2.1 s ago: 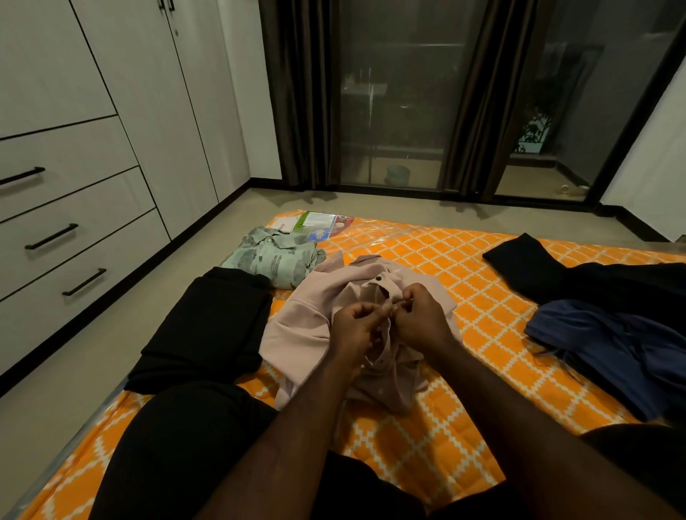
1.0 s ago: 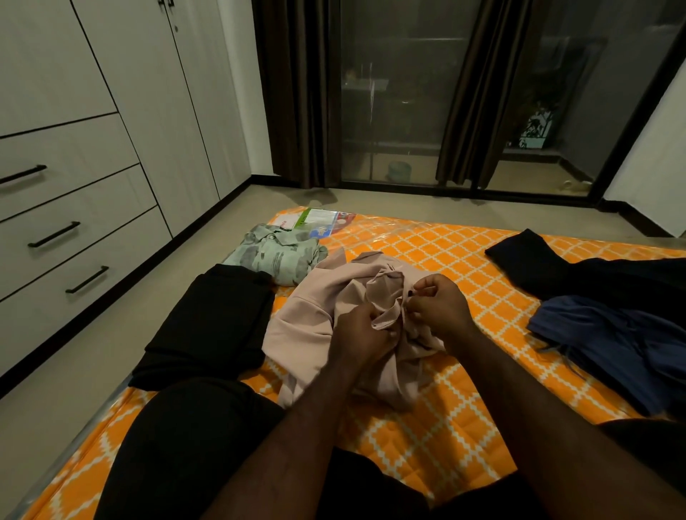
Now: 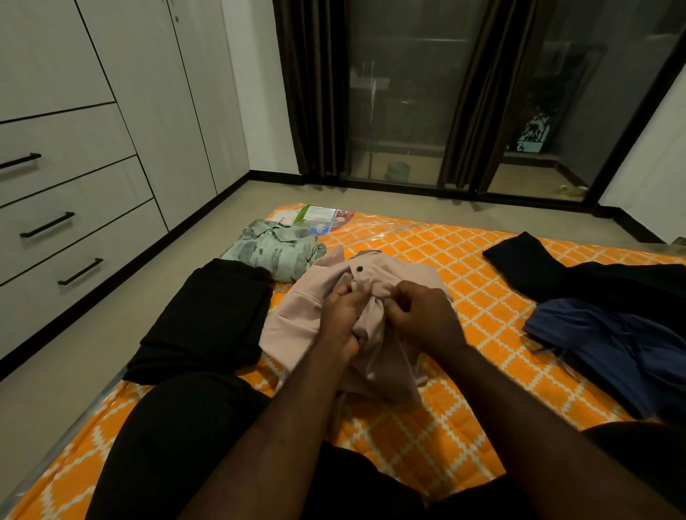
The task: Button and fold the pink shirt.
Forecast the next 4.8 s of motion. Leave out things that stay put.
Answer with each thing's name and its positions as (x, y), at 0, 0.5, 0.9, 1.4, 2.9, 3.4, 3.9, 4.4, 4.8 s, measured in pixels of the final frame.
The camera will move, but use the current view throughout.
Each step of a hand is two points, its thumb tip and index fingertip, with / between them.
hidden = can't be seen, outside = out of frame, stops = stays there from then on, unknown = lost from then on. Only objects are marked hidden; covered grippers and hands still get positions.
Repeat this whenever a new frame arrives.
left hand: (371, 285)/(375, 280) (382, 285)/(388, 284) (345, 269)/(348, 275) (347, 282)/(352, 279) (386, 310)/(386, 319) (387, 328)/(389, 315) (372, 304)/(376, 292) (377, 305)/(377, 300) (378, 306)/(379, 296)
right hand: (385, 299)/(393, 306) (393, 290)/(390, 281) (400, 288)/(409, 283) (361, 346)/(371, 313) (387, 308)/(397, 308) (396, 301)/(399, 300) (384, 308)/(389, 302) (384, 304)/(391, 296) (389, 307)/(395, 289)

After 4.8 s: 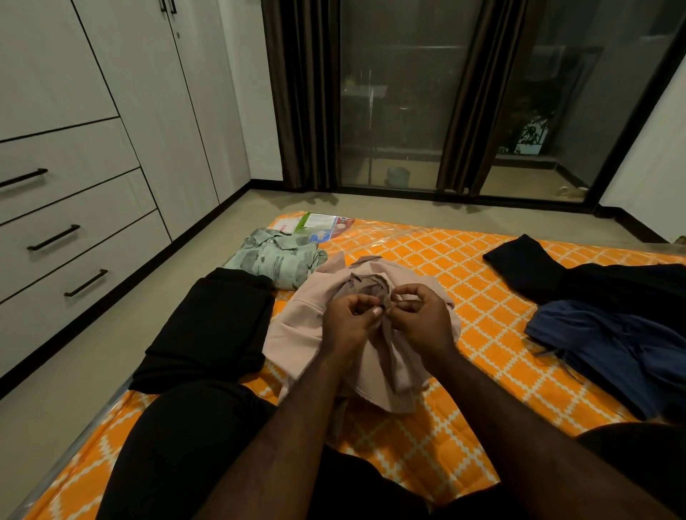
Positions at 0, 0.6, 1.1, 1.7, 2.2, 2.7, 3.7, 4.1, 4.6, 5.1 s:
left hand: (379, 311)/(379, 302) (385, 314)/(388, 308) (380, 316)/(386, 313) (381, 310)/(388, 307) (384, 313)/(383, 312) (387, 296)/(383, 308) (398, 350)/(406, 351) (379, 319)/(369, 331) (382, 345)/(376, 350) (359, 296)/(356, 290)
right hand: (390, 312)/(395, 294) (387, 311)/(399, 298) (385, 310)/(394, 300) (390, 308)/(389, 302) (390, 307)/(391, 303) (387, 304)/(387, 301) (380, 314)/(384, 319) (372, 386)/(381, 383) (396, 319)/(381, 298) (384, 343)/(375, 338)

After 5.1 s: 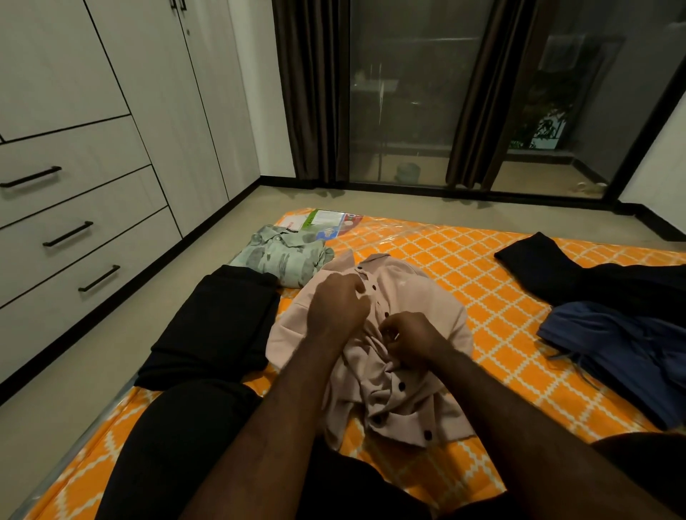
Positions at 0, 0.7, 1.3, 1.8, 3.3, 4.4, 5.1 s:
pink button-up shirt: (370, 345) (374, 356) (379, 365) (382, 367) (389, 361) (390, 316) (441, 106)
left hand: (364, 295)/(361, 289) (349, 271)/(344, 289) (375, 290)/(369, 309) (365, 313)/(349, 322) (335, 301)/(333, 307) (352, 199)/(351, 196) outside
right hand: (390, 343)/(381, 338) (383, 373)/(380, 376) (393, 291)/(394, 277) (386, 303)/(398, 323) (427, 278)/(423, 273) (464, 239)/(458, 234) outside

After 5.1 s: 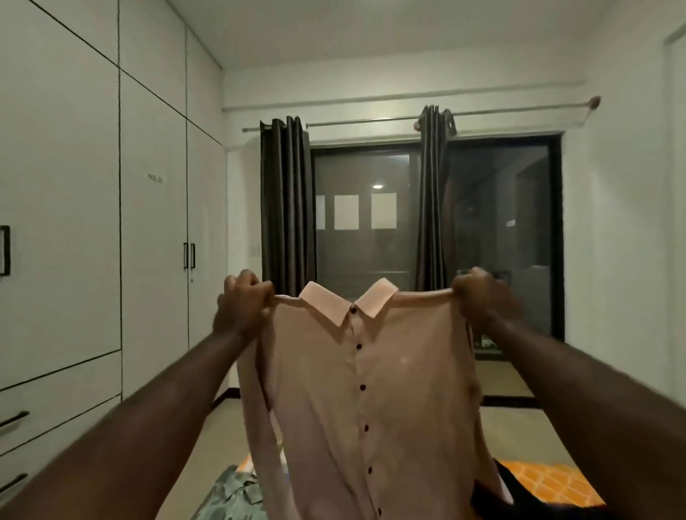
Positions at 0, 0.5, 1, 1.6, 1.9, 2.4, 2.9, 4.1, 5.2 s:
pink button-up shirt: (367, 407) (369, 382) (367, 376) (390, 399) (386, 399) (379, 394) (387, 347) outside outside
left hand: (267, 302)/(267, 302) (269, 275)/(272, 286) (270, 266)/(271, 275) (308, 288)/(279, 289) (286, 314)/(273, 306) (281, 303)/(282, 307) (306, 279)/(304, 275) outside outside
right hand: (457, 293)/(455, 297) (467, 273)/(458, 262) (469, 273)/(465, 274) (489, 285)/(495, 289) (491, 282)/(494, 286) (479, 299)/(485, 304) (477, 271)/(479, 273) outside outside

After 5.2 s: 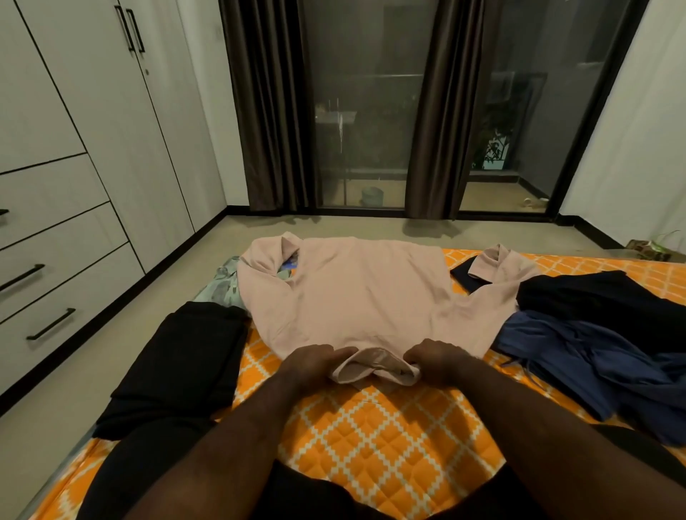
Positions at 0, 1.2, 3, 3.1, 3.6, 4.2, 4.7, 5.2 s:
pink button-up shirt: (373, 300) (372, 325) (368, 313) (372, 306) (363, 311) (366, 329) (350, 325) (348, 329)
left hand: (346, 378)/(357, 346) (327, 434)/(360, 387) (452, 283)/(446, 295) (454, 272)/(447, 289) (419, 287)/(411, 278) (326, 263)/(313, 261) (293, 287)/(275, 277) (384, 386)/(384, 366)
right hand: (413, 371)/(410, 370) (436, 435)/(423, 418) (469, 314)/(473, 309) (468, 315)/(471, 308) (415, 330)/(412, 322) (400, 359)/(397, 336) (370, 367)/(367, 355) (410, 408)/(415, 401)

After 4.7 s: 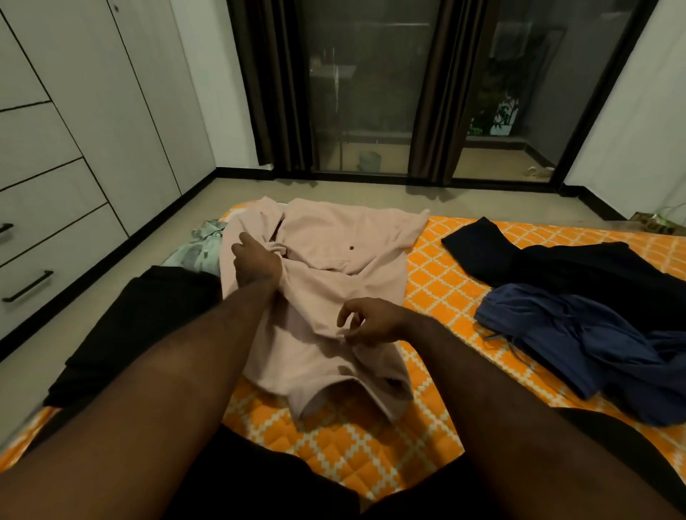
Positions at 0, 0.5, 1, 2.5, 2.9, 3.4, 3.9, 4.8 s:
pink button-up shirt: (327, 295) (323, 299) (324, 295) (314, 274) (309, 275) (306, 275) (306, 272) (321, 291)
left hand: (268, 253)/(248, 242) (358, 359)/(360, 338) (349, 356)/(333, 349) (401, 226)/(400, 233) (366, 232)/(364, 235) (382, 217)/(383, 224) (405, 218)/(407, 206) (359, 241)/(347, 241)
right hand: (344, 338)/(342, 327) (384, 382)/(390, 374) (398, 398)/(398, 401) (407, 221)/(408, 223) (393, 227)/(396, 219) (388, 228)/(389, 227) (403, 201)/(406, 208) (377, 230)/(377, 221)

